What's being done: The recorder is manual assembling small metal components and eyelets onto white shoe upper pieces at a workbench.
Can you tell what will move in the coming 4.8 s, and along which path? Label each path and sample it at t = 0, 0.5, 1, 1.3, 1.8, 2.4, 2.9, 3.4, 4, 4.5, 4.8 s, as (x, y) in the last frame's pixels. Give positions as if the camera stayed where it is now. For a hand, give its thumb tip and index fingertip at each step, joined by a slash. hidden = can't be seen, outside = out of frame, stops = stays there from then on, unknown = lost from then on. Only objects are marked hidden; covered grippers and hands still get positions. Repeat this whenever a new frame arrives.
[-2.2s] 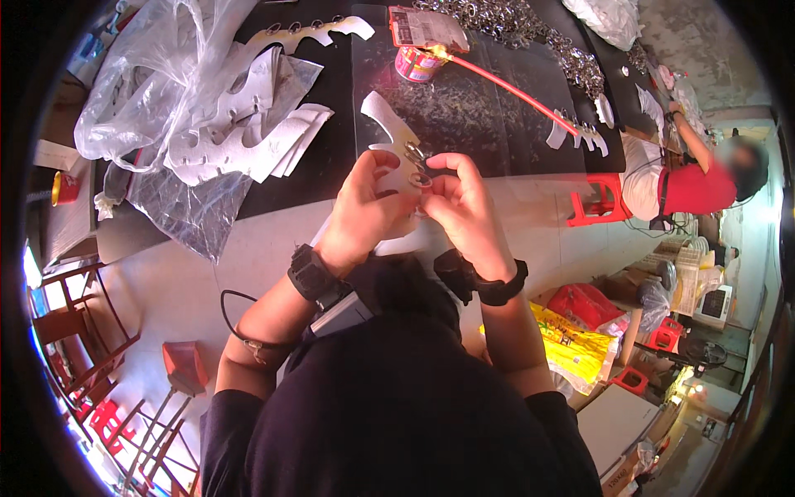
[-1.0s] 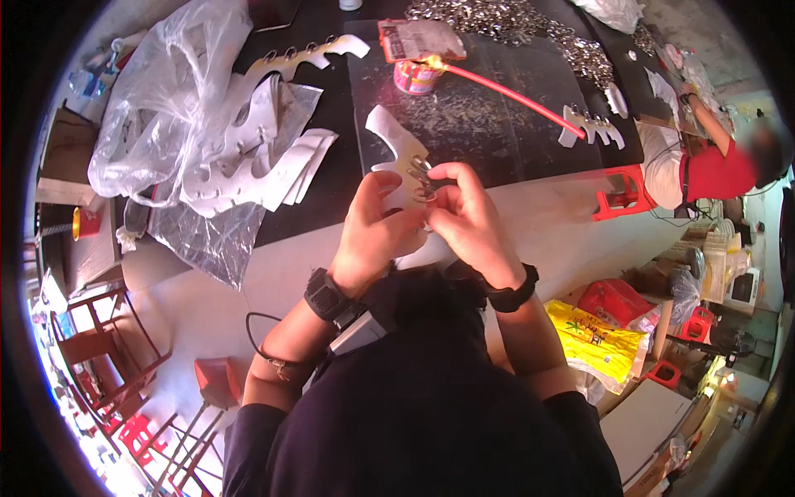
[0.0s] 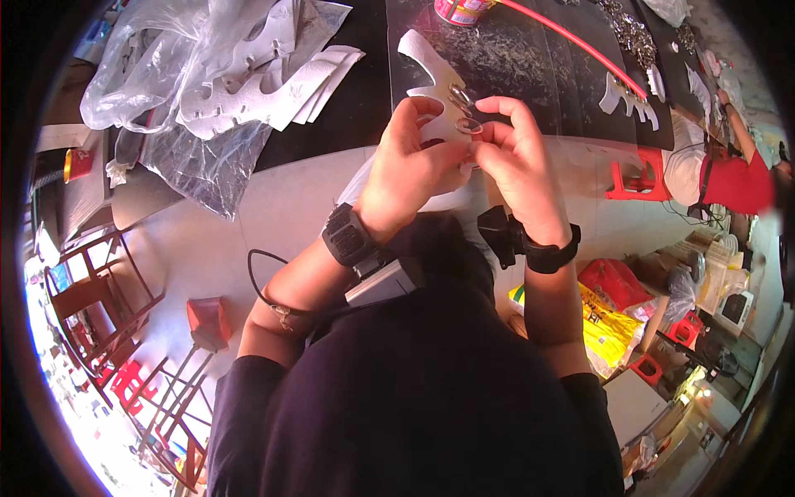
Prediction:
white shoe upper piece with metal rings: (448, 102) (445, 105) (448, 110) (463, 108) (494, 121) (521, 106) (497, 106) (489, 98) (480, 100) stops
left hand: (467, 149)/(446, 109) (462, 143)/(442, 108) (458, 129)/(450, 106) (473, 119)/(466, 97) (490, 124)/(487, 95) (462, 66)/(481, 47) (467, 114)/(469, 104) (457, 106)/(463, 98) stops
right hand: (474, 148)/(480, 107) (497, 127)/(496, 95) (514, 138)/(515, 106) (493, 161)/(516, 113) (568, 150)/(541, 111) (560, 122)/(591, 103) (506, 104)/(495, 76) (481, 97)/(470, 66) stops

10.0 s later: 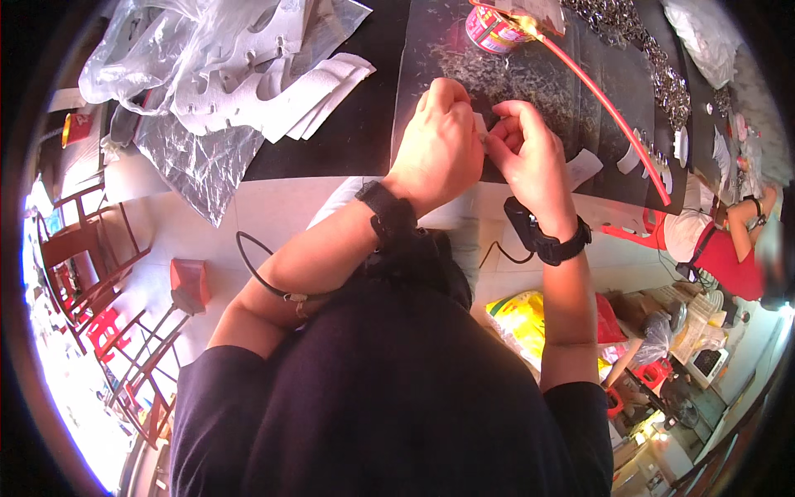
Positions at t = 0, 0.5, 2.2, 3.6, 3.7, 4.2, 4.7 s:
left hand: (470, 130)/(465, 127) (468, 136)/(463, 131) (463, 127)/(462, 111) stops
right hand: (490, 137)/(497, 111) (492, 137)/(499, 108) (496, 136)/(500, 126) (496, 135)/(508, 123) (496, 134)/(509, 122) (500, 131)/(511, 121) (495, 137)/(487, 129)

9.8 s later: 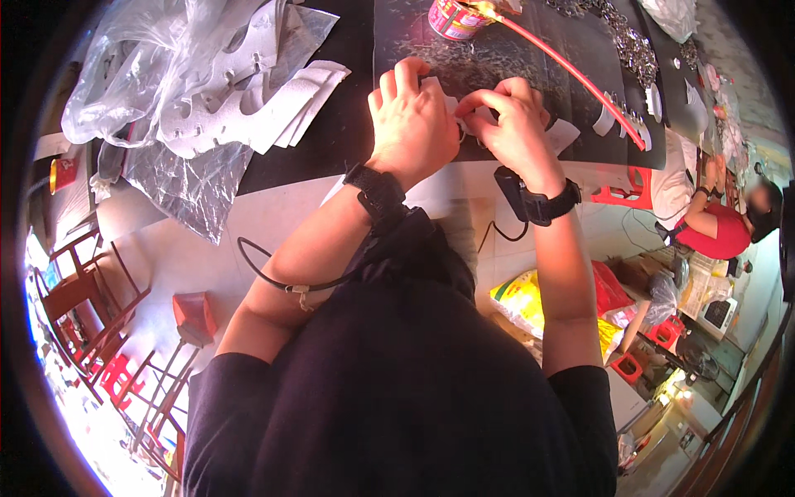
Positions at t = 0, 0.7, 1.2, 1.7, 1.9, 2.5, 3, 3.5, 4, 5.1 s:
white shoe upper piece with metal rings: (466, 119) (469, 119) (471, 121) (471, 123) (471, 124) (481, 122) (477, 123) (472, 118) (475, 120) (455, 107)
left hand: (442, 112)/(436, 101) (445, 114)/(452, 102) (449, 113)/(450, 103) (450, 112)/(449, 104) (450, 113)/(450, 104) (450, 113)/(450, 107) (450, 113)/(451, 107) (450, 110)/(447, 87) (448, 112)/(447, 79) (448, 103)/(430, 80)
right hand: (469, 119)/(464, 109) (471, 119)/(466, 106) (471, 121)/(466, 109) (471, 119)/(467, 110) (472, 119)/(468, 111) (483, 111)/(487, 100) (472, 116)/(478, 103) (469, 118)/(474, 104) (468, 116)/(464, 93) (464, 104)/(451, 65)

